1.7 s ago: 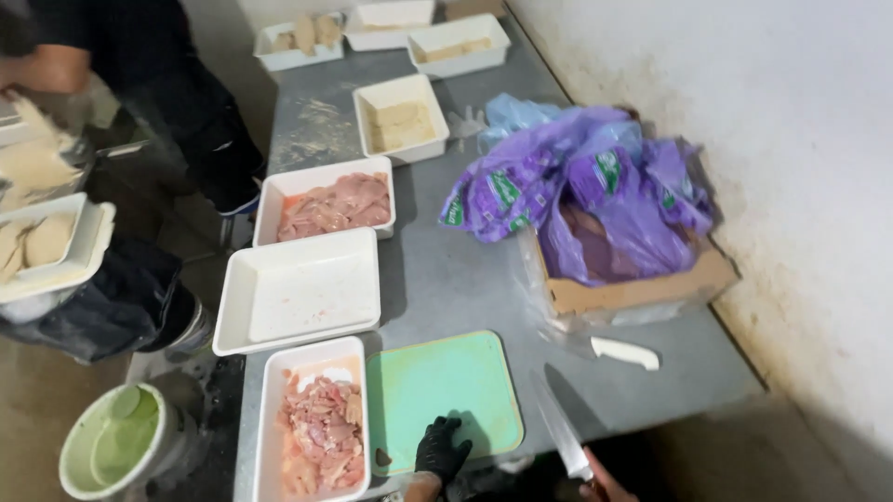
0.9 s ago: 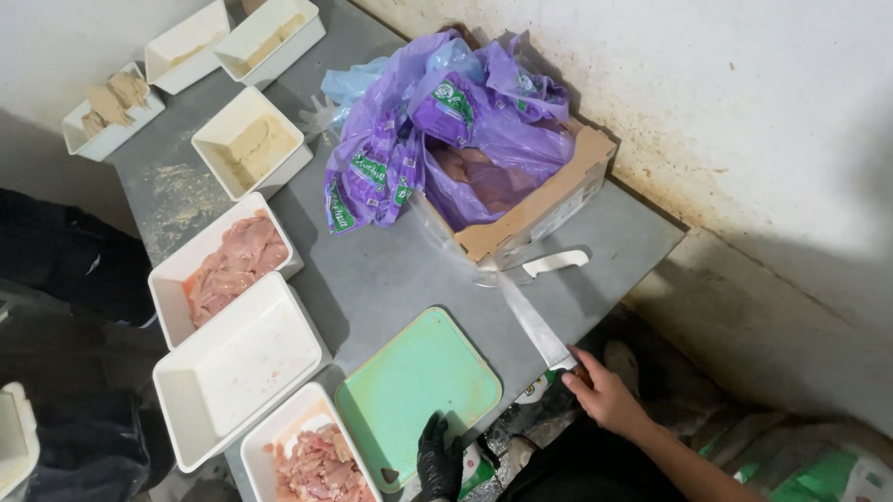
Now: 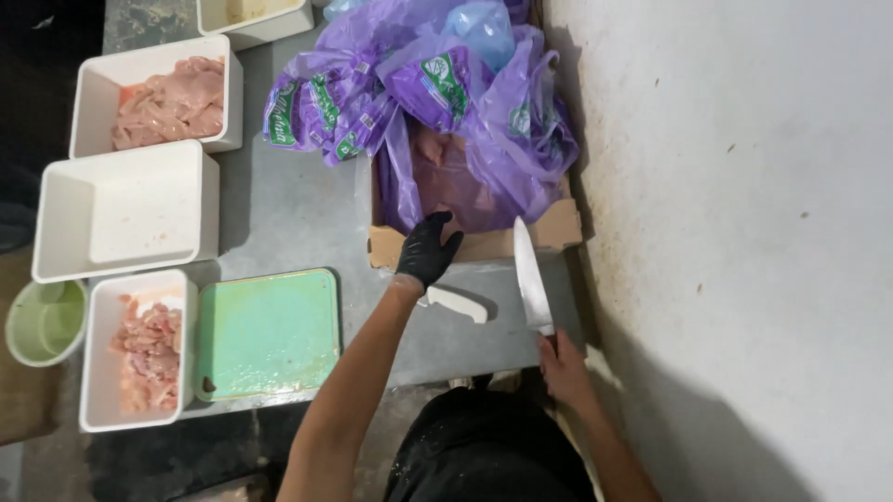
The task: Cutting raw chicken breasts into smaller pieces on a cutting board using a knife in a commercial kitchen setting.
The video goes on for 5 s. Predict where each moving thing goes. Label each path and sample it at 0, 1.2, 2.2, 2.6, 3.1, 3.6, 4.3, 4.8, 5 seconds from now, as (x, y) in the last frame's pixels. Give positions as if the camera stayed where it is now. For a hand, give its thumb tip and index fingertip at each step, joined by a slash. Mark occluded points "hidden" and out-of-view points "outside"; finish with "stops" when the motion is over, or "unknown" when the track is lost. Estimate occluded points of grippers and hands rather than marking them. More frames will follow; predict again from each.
large chef's knife with brown handle: (534, 293) (544, 299) (517, 320) (489, 344) (372, 358) (374, 364) (369, 372) (341, 380) (370, 381)
raw chicken breast: hidden (446, 191) (306, 329) (314, 332) (312, 325) (305, 322) (275, 327) (287, 334) (287, 334)
left hand: (460, 235)/(447, 214) (451, 201)/(438, 188) (286, 331)/(268, 342) (289, 336)/(281, 333) (280, 322)/(277, 308) (337, 307)/(345, 304) (287, 325)/(292, 316) (185, 338)/(162, 322) (242, 343)/(228, 323)
right hand: (542, 340)/(541, 349) (563, 344)/(558, 343) (533, 371)/(541, 387) (497, 396)/(496, 397) (373, 422)/(374, 411) (372, 424)/(374, 423) (386, 413)/(396, 410) (358, 420)/(374, 402) (384, 424)/(399, 409)

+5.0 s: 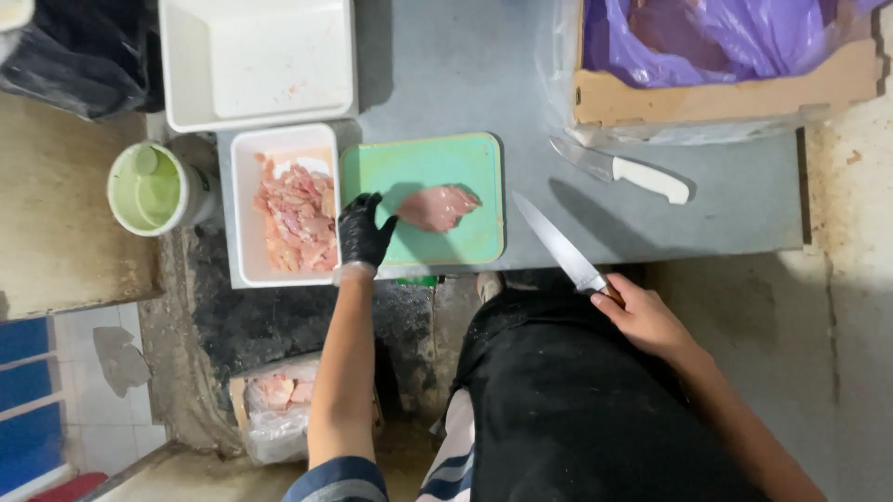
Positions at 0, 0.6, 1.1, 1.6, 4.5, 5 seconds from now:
large chef's knife with brown handle: (567, 255) (572, 252) (547, 246) (503, 260) (439, 298) (437, 288)
raw chicken breast: (437, 208) (453, 202) (453, 208) (442, 215) hidden (446, 233)
left hand: (391, 214)/(376, 192) (455, 199)/(430, 179) (450, 205)/(453, 182) (447, 182)/(453, 171) unknown
right hand: (594, 298)/(597, 286) (599, 290)/(599, 282) (581, 281)/(576, 264) (514, 311)/(525, 276) (454, 340)/(456, 312) (453, 343)/(459, 307)

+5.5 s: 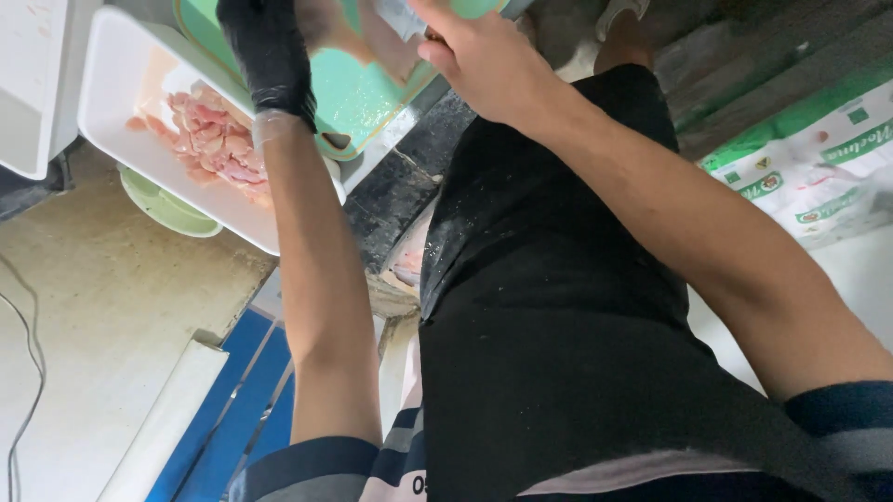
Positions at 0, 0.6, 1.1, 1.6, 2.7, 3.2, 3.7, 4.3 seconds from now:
large chef's knife with brown handle: (400, 17) (495, 32) outside (465, 11) (456, 60) (456, 89) (461, 154) (412, 57)
raw chicken breast: (391, 45) (391, 45) outside outside hidden hidden (421, 18) (421, 18)
thin chicken slice: (324, 25) (263, 11) (263, 11) (263, 11) (263, 11) (263, 11) (263, 11) hidden
thin chicken slice: hidden hidden hidden hidden hidden hidden (371, 28) (307, 30)
left hand: outside (350, 25)/outside outside outside unknown
right hand: (427, 45)/(411, 6) (536, 124)/(532, 54) (510, 75)/(513, 4) (493, 76)/(490, 7) (476, 99)/(465, 37) (490, 140)/(480, 84) (527, 191)/(499, 144) (460, 126)/(449, 66)

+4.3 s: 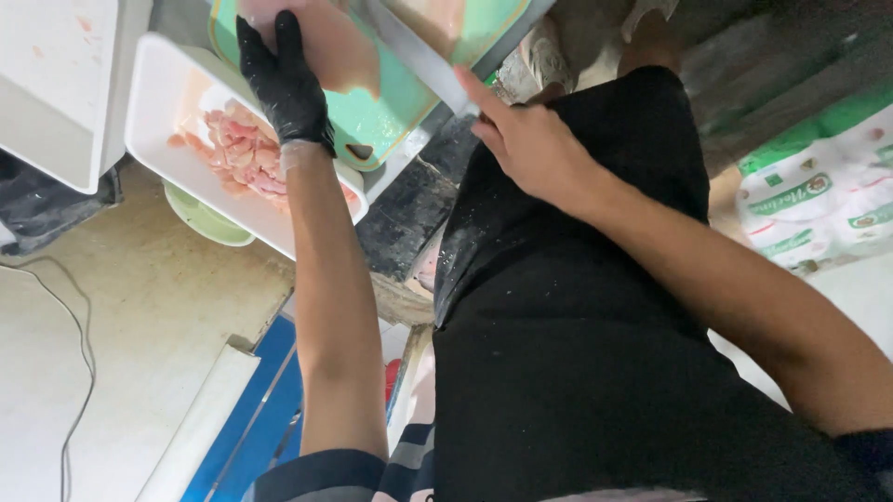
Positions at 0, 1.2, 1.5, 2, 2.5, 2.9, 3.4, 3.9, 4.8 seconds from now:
large chef's knife with brown handle: (430, 67) outside outside outside outside outside hidden outside outside
raw chicken breast: (435, 17) outside outside outside outside outside outside hidden hidden
left hand: (282, 16)/(242, 11) outside outside outside outside outside unknown
right hand: (479, 134)/(467, 74) (698, 0)/outside outside outside outside outside unknown

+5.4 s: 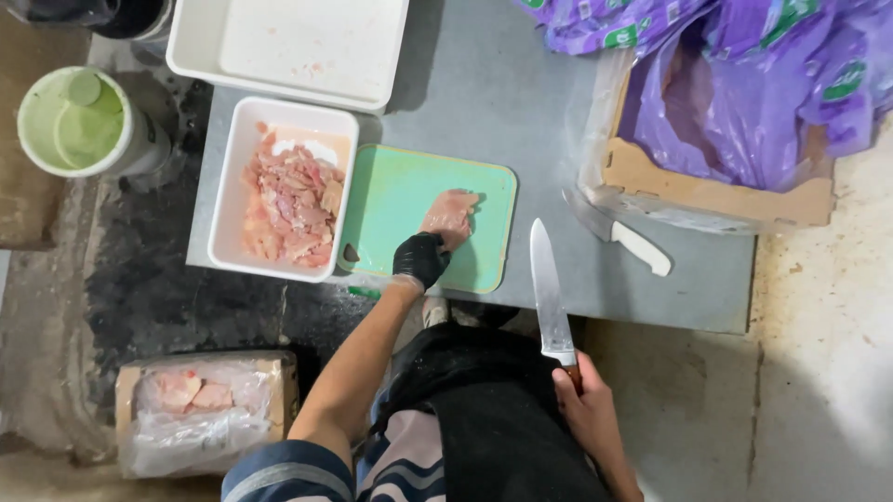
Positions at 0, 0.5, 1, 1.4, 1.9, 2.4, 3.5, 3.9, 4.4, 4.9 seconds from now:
large chef's knife with brown handle: (551, 307) (557, 304) (577, 309) (581, 307) (575, 309) (546, 301) (501, 264) (491, 275) (477, 275) (464, 294)
raw chicken breast: (448, 220) (445, 228) (432, 233) (434, 219) (425, 229) (426, 224) (469, 252) stops
left hand: (443, 249)/(443, 239) (465, 200)/(476, 195) (455, 195)/(458, 184) (450, 214)/(445, 196) (443, 219)/(437, 207) (320, 207)/(315, 186) (469, 255)/(476, 228) (467, 258)/(475, 235) (469, 258)/(475, 233) (479, 263)/(480, 233)
right hand: (559, 373)/(558, 353) (566, 373)/(568, 346) (584, 371)/(589, 348) (588, 365)/(592, 345) (589, 365)/(591, 342) (569, 353)/(569, 327) (505, 299)/(515, 272) (493, 310)/(503, 280) (476, 305)/(489, 272) (469, 329)/(475, 296)

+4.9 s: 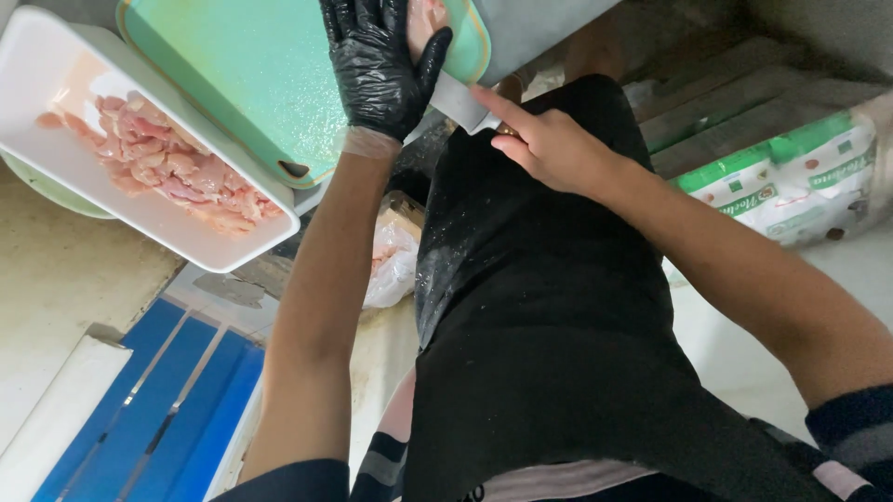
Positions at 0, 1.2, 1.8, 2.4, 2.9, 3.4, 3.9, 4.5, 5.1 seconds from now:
large chef's knife with brown handle: (458, 100) (433, 80) (479, 41) (466, 74) (453, 98) (453, 145) (450, 100) (532, 70) (568, 22)
raw chicken breast: (423, 28) (393, 49) (419, 21) (414, 22) (424, 43) (419, 50) (405, 83) (405, 83) (403, 27)
small chicken slice: hidden (151, 102) (235, 74) (235, 74) (235, 74) (235, 74) hidden hidden hidden
thin chicken slice: hidden hidden hidden hidden hidden hidden (254, 53) (274, 60) hidden
left hand: (443, 24)/outside (191, 101)/(172, 96) (414, 36)/outside (425, 45)/outside (434, 47)/outside (423, 34)/(391, 1) (202, 38)/(194, 20) (267, 78)/(244, 32) outside
right hand: (499, 144)/(475, 88) (507, 153)/(493, 89) (520, 112)/(511, 49) (496, 126)/(484, 64) (481, 133)/(460, 78) (504, 190)/(480, 138) (514, 174)/(496, 114) (576, 149)/(572, 80) (621, 142)/(632, 52)

